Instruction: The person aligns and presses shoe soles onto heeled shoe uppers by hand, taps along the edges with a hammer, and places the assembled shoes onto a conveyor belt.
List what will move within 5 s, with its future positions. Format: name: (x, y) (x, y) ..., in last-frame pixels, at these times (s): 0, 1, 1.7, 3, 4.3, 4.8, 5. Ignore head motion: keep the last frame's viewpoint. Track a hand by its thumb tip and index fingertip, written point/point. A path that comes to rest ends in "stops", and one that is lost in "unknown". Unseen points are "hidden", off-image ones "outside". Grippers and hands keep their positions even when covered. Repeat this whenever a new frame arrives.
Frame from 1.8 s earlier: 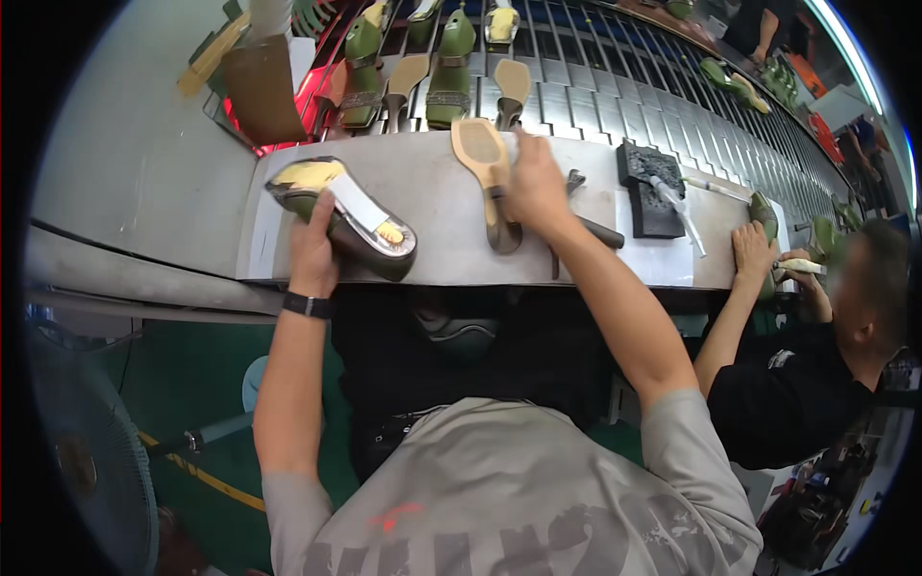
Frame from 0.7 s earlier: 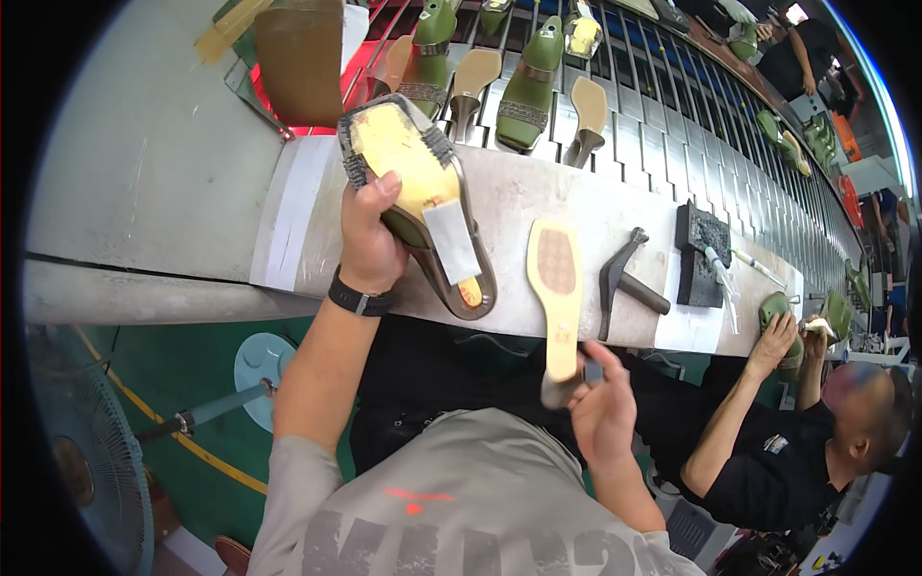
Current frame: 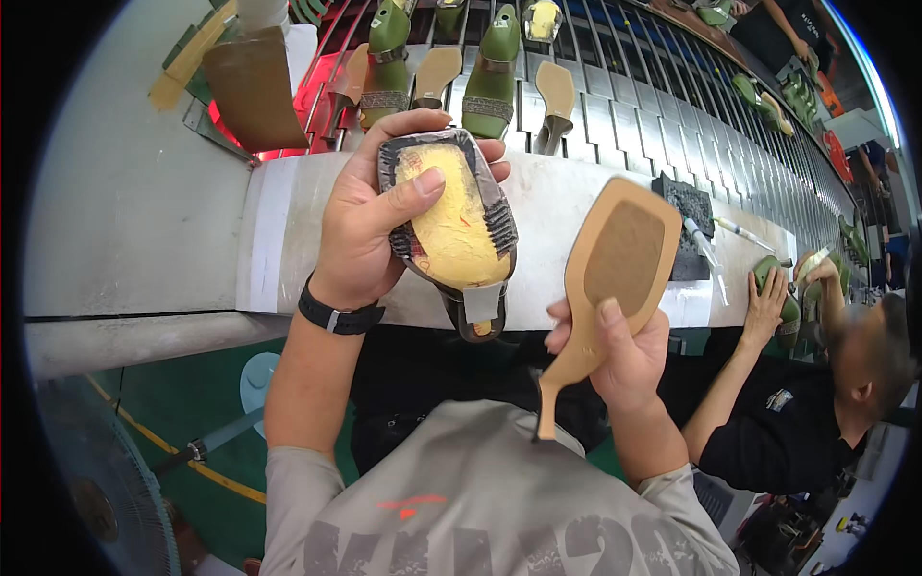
heeled shoe upper on green last: (454, 230) (440, 270) (446, 270) (475, 253) (430, 312) (402, 305) (388, 294)
tan sole with high heel: (605, 295) (520, 319) (511, 323) (549, 250) (420, 374) (368, 351) (360, 338)
left hand: (437, 163)/(444, 107) (433, 214)/(501, 193) (502, 334)/(519, 222) (465, 129)/(529, 117) (395, 325)/(418, 297) (357, 280)/(333, 263) (323, 255)/(310, 248)
right hand: (601, 300)/(574, 279) (526, 334)/(493, 338) (528, 341)/(490, 345) (568, 212)/(526, 222) (431, 403)/(464, 411) (407, 375)/(430, 376) (413, 370)/(435, 370)

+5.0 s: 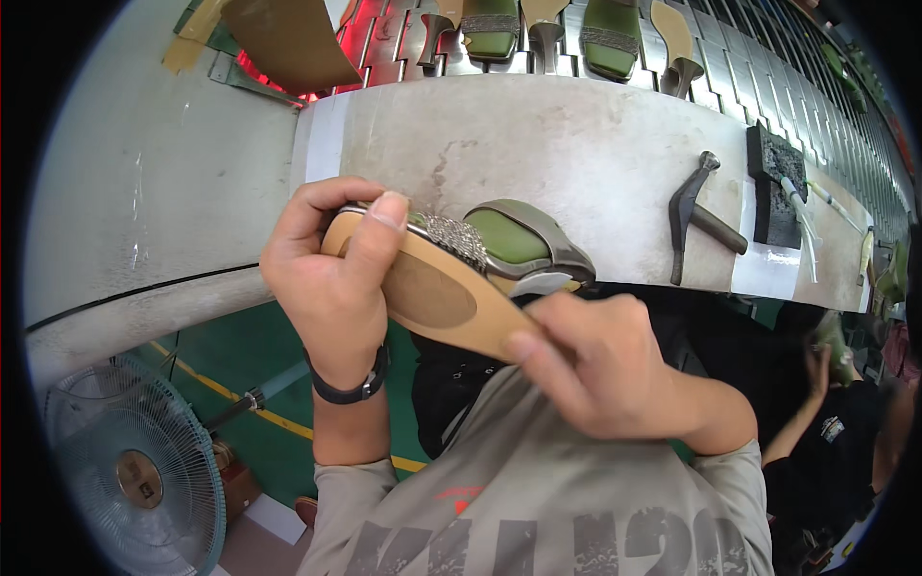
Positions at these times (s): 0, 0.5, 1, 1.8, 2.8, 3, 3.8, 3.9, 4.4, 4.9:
heeled shoe upper on green last: (483, 245) (486, 234) (559, 158) (503, 228) (507, 218) (518, 208) (531, 206) (533, 207) (537, 205) (550, 205)
tan sole with high heel: (447, 300) (444, 285) (594, 257) (548, 262) (538, 219) (555, 208) (566, 198) (569, 199) (573, 198) (582, 192)
left hand: (396, 196)/(378, 189) (378, 185)/(367, 178) (527, 93)/(557, 70) (430, 108)/(524, 142) (507, 86)/(528, 106) (544, 83)/(549, 95) (558, 75)/(562, 91) (561, 75)/(560, 91) stops
right hand: (511, 337)/(535, 337) (499, 305)/(540, 319) (572, 246)/(588, 94) (544, 221)/(529, 149) (547, 164)/(532, 130) (541, 145)/(558, 113) (543, 164)/(580, 183) (545, 170)/(576, 188) (548, 173)/(580, 186) (546, 139)/(572, 161)

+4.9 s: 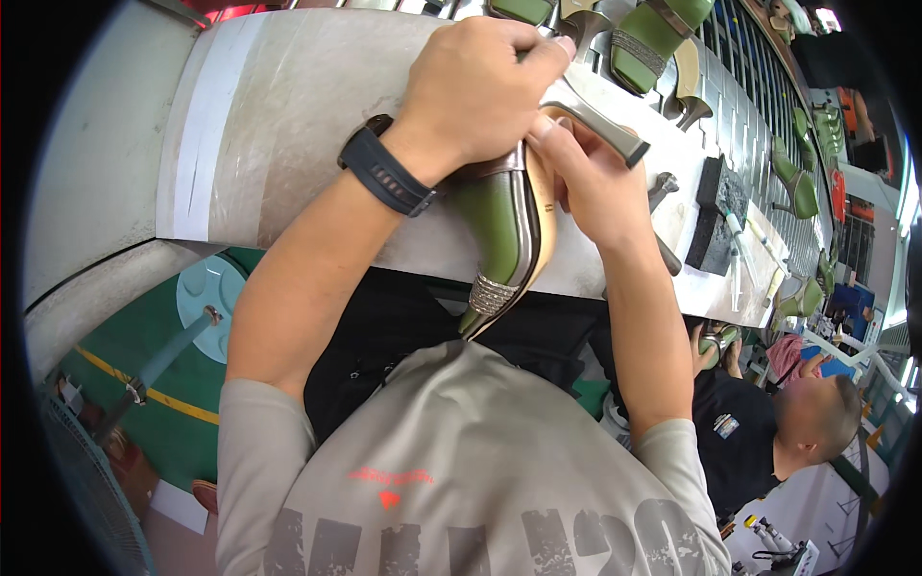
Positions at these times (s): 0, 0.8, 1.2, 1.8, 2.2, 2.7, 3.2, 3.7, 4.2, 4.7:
heeled shoe upper on green last: (500, 202) (501, 171) (495, 183) (497, 198) (509, 190) (522, 187) (539, 165) (560, 164) (563, 192) (560, 188)
tan sole with high heel: (543, 194) (507, 220) (511, 229) (506, 235) (517, 227) (521, 235) (561, 206) (579, 188) (586, 211) (588, 194)
cobbler's hammer: (660, 230) (660, 230) (660, 230) (660, 230) (660, 230) (660, 230) (654, 233) (647, 236) (727, 213) (697, 245)
left hand: (567, 47)/(541, 62) (455, 254)/(481, 179) (500, 260)/(489, 144) (536, 260)/(505, 131) (533, 237)/(526, 132) (567, 233)/(567, 127) (532, 202)/(536, 112) (573, 204)/(577, 82) (556, 227)/(610, 108) (544, 222)/(605, 104)
right hand: (518, 123)/(536, 153) (510, 220)/(523, 155) (535, 215)/(555, 189) (542, 201)/(561, 195) (539, 204)/(558, 190) (549, 208)/(571, 195) (568, 190)/(584, 116) (646, 239)/(664, 203) (708, 174)/(686, 152) (653, 245)/(640, 207)

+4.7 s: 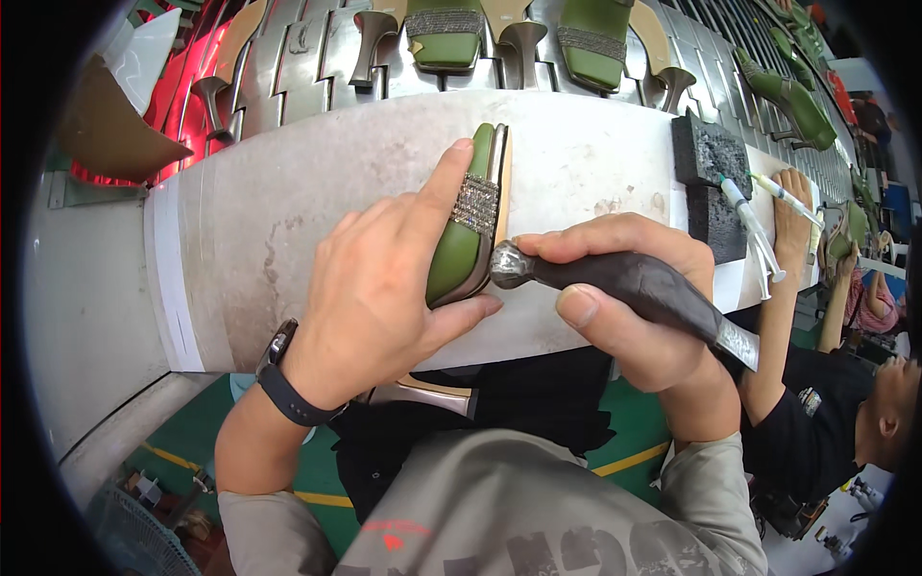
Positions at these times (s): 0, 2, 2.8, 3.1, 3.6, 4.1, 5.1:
heeled shoe upper on green last: (458, 259) (415, 280) (428, 271) (433, 269) (430, 262) (425, 259) (417, 432)
tan sole with high heel: (496, 252) (450, 309) (441, 315) (439, 318) (439, 311) (459, 298) (534, 436)
cobbler's hammer: (634, 285) (554, 378) (507, 398) (493, 412) (506, 399) (603, 328) outside
left hand: (468, 294)/(464, 137) (431, 291)/(429, 181) (438, 266)/(435, 199) (444, 267)/(444, 202) (439, 254)/(434, 194) (454, 248)/(420, 173) (556, 436)/(550, 343)
right hand: (570, 304)/(551, 251) (481, 354)/(503, 315) (459, 355)/(469, 323) (447, 373)/(454, 346) (457, 367)/(471, 329) (538, 321)/(539, 259) outside

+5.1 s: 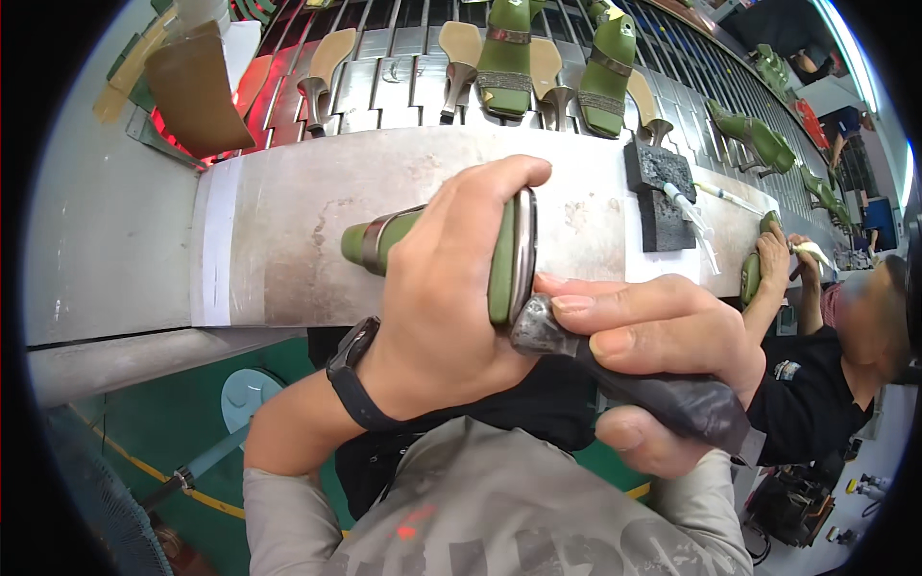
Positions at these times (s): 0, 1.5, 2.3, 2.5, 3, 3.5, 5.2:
heeled shoe upper on green last: (461, 252) (399, 279) (401, 271) (400, 273) (401, 273) (408, 281) (409, 260)
tan sole with high heel: (534, 252) (436, 255) (440, 253) (442, 258) (441, 265) (447, 268) (435, 250)
cobbler's hammer: (648, 389) (552, 314) (557, 337) (549, 327) (551, 278) (505, 208) (499, 193)
left hand: (549, 280)/(535, 159) (452, 314)/(424, 294) (453, 316)/(426, 293) (447, 325)/(441, 309) (453, 321)/(442, 308) (470, 328)/(448, 315) (386, 213)/(393, 183)
right hand: (591, 462)/(609, 337) (504, 333)/(493, 292) (514, 352)/(510, 304) (509, 337)/(507, 297) (515, 284)/(504, 264) (463, 212)/(450, 211) (469, 127)/(459, 159)

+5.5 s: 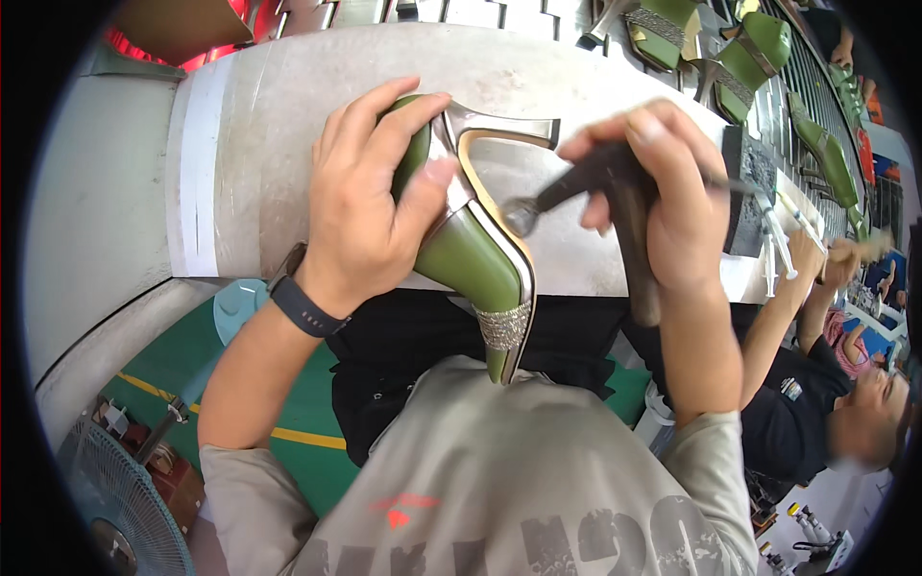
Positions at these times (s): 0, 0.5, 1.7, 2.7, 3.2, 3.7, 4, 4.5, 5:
heeled shoe upper on green last: (461, 238) (472, 232) (429, 359) outside outside stops
tan sole with high heel: (501, 223) (516, 219) (468, 284) outside outside outside stops
cobbler's hammer: (619, 180) (643, 325) (658, 187) stops
heeled shoe upper on green last: hidden hidden hidden hidden hidden outside outside outside (361, 164)
tan sole with high heel: (712, 58) (712, 58) (712, 58) (712, 58) (712, 58) (712, 58) (712, 58) (712, 58) (791, 52)
left hand: (453, 179)/(445, 99) (482, 298)/(535, 201) (303, 387)/(491, 260) (342, 6)/outside outside (551, 190)/(563, 123) (557, 187)/(572, 121) outside (291, 116)/(352, 95)
right hand: (635, 119)/(600, 143) (706, 297)/(684, 281) (532, 436)/(524, 347) (559, 265)/(576, 230) (775, 288)/(794, 249) outside outside (765, 55)/(752, 29) (792, 66)/(782, 66)

